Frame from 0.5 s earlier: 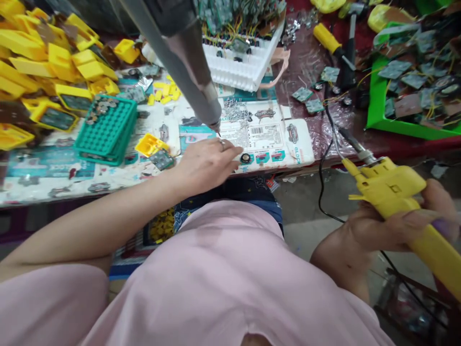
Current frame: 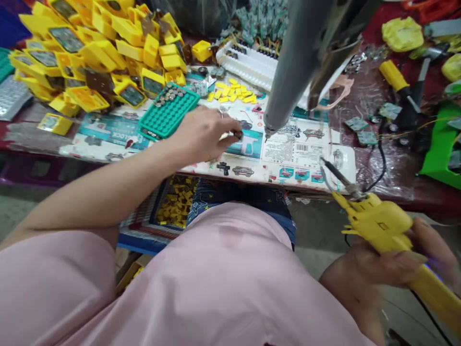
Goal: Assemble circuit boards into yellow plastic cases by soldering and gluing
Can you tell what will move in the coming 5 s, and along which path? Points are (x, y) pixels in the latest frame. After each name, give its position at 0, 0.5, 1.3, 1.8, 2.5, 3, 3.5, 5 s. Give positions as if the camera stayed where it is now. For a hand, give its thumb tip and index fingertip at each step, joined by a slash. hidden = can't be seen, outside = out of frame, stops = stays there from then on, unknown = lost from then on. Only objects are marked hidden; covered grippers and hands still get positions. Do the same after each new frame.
yellow soldering iron: (394, 249) (323, 219) (272, 178) (262, 176) (264, 171) (241, 133) (236, 134) (255, 185)
small round black buzzer: (237, 134) (232, 134) (232, 134) (232, 134) (232, 134) (232, 134) hidden (219, 143)
left hand: (240, 140)/(241, 138) (229, 155)/(225, 157) (221, 133)/(224, 141) (224, 134)/(224, 140) (223, 134)/(222, 140) (209, 145)/(209, 151) (207, 142)/(211, 149) (212, 146)/(210, 154)

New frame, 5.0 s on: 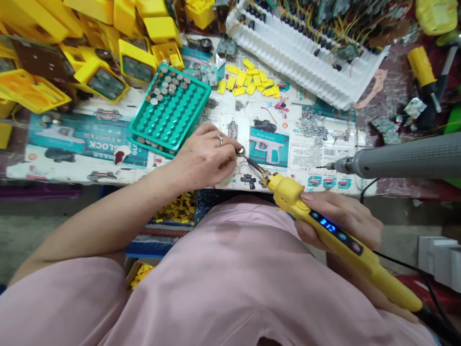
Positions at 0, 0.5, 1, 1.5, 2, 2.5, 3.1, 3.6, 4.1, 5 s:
yellow soldering iron: (328, 228) (317, 220) (330, 230) (338, 228) (337, 225) (334, 226) (330, 228) (329, 227) (327, 227) (368, 234)
right hand: (293, 213)/(298, 202) (281, 208)/(291, 195) (293, 215)/(294, 200) (300, 212)/(302, 196) (298, 210)/(300, 197) unknown

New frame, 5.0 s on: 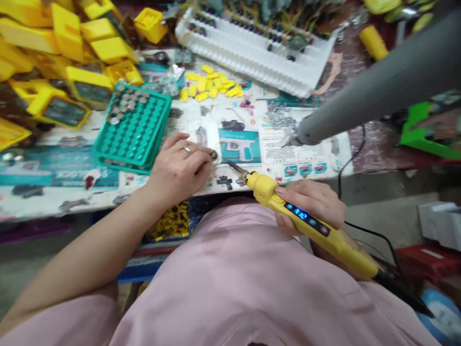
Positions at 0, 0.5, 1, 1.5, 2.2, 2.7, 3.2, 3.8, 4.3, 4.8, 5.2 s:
yellow soldering iron: (301, 215) (401, 152) outside outside (409, 103) (354, 128) (341, 129) stops
small yellow plastic case: hidden hidden hidden hidden (170, 168) (156, 166) (149, 170) stops
left hand: (208, 160)/(208, 166) (212, 158)/(209, 164) (212, 158)/(208, 164) (209, 162)/(210, 166) (188, 160)/(191, 159) (173, 185)/(179, 182) (157, 189)/(162, 186) (181, 190)/(182, 182) (188, 192)/(190, 191) (182, 189)/(182, 186) (176, 188)/(179, 186)

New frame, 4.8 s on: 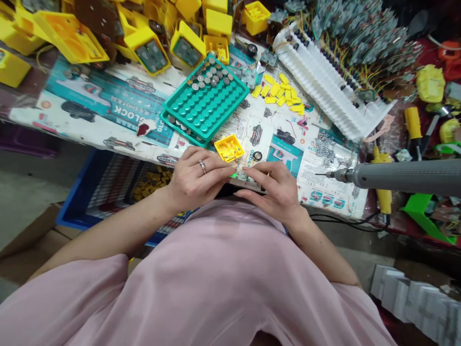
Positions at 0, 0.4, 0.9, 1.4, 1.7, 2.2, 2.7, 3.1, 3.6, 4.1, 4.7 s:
small round black buzzer: (257, 156) (257, 156) (257, 156) (257, 156) (258, 158) (259, 163) (256, 179) (253, 178) (259, 177) (261, 173) (264, 168)
small yellow plastic case: (229, 148) (229, 148) (229, 148) (229, 148) (229, 148) (229, 148) (229, 148) (235, 151) (241, 155) (262, 171) (260, 173)
small circuit board with LED: (240, 174) (238, 171) (239, 170) (239, 172) (238, 173) (227, 177) (240, 179) (236, 178) (231, 177) (233, 179) (236, 182)
left hand: (230, 173)/(236, 172) (227, 171)/(231, 169) (228, 171)/(233, 168) (227, 172)/(235, 173) (223, 171)/(232, 171) (214, 171)/(228, 171) (246, 169)/(260, 170) (248, 163)/(248, 171) (249, 142)/(236, 141) (245, 164)/(264, 160) (245, 183)/(241, 176)
right hand: (238, 192)/(243, 171) (247, 175)/(238, 168) (246, 172)/(240, 170) (245, 177)/(238, 174) (249, 175)/(246, 163) (256, 166)/(257, 159) (259, 181)/(252, 190) (261, 184)/(251, 187) (259, 182)/(258, 175) (265, 191)/(261, 188) (267, 169)/(261, 166)

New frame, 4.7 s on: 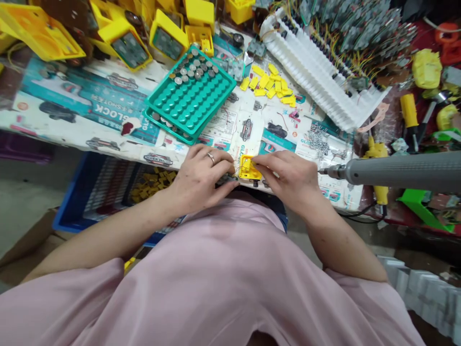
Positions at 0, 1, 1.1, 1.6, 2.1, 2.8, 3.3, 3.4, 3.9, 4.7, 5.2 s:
small round black buzzer: (255, 163) (259, 160) (260, 160) (260, 161) (261, 161) (261, 163) (261, 162) (261, 162) hidden hidden (271, 165)
small yellow plastic case: (250, 168) (252, 167) (255, 167) (255, 167) (257, 168) (256, 167) (257, 166) (257, 166) (255, 171) (264, 169) (266, 168)
small circuit board with LED: (226, 179) hidden hidden hidden hidden hidden hidden hidden (239, 166) (285, 161) (290, 158)
left hand: (237, 179)/(232, 173) (245, 177)/(251, 149) (247, 177)/(251, 151) (248, 176)/(251, 154) (250, 175)/(251, 155) (245, 178)/(252, 150) (249, 176)/(252, 153) (246, 176)/(253, 149) (233, 174)/(250, 129) (263, 165)/(263, 163) (260, 177)/(272, 164)
right hand: (258, 164)/(252, 162) (262, 161)/(262, 161) (263, 160)/(263, 161) (264, 162)/(262, 163) (268, 163)/(263, 167) (268, 168)/(265, 163) (264, 167)/(264, 168) (264, 167)/(265, 168) (250, 184)/(240, 159) (282, 167)/(281, 146) (289, 164)/(291, 151)

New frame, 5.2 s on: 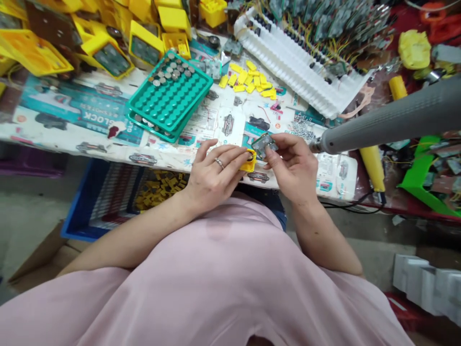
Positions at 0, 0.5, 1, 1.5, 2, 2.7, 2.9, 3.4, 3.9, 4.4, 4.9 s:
small circuit board with LED: (264, 145) (264, 147) (256, 142) (250, 156) (247, 161) (245, 163) (244, 164) (244, 162) stops
left hand: (242, 170)/(252, 156) (244, 173)/(256, 158) (241, 174)/(253, 165) (238, 173)/(247, 168) (243, 175)/(242, 143) (244, 174)/(243, 137) (243, 175)/(244, 137) (243, 171)/(246, 136) (242, 171)/(247, 138) (239, 169)/(247, 162) (240, 170)/(245, 164)
right hand: (266, 153)/(270, 140) (266, 151)/(269, 140) (261, 146)/(260, 136) (250, 154)/(248, 142) (247, 153)/(242, 149) (245, 157)/(240, 159) (246, 156)/(239, 160) (248, 174)/(242, 170) (251, 180)/(241, 175) (255, 177)/(250, 172) (253, 176)/(254, 173)

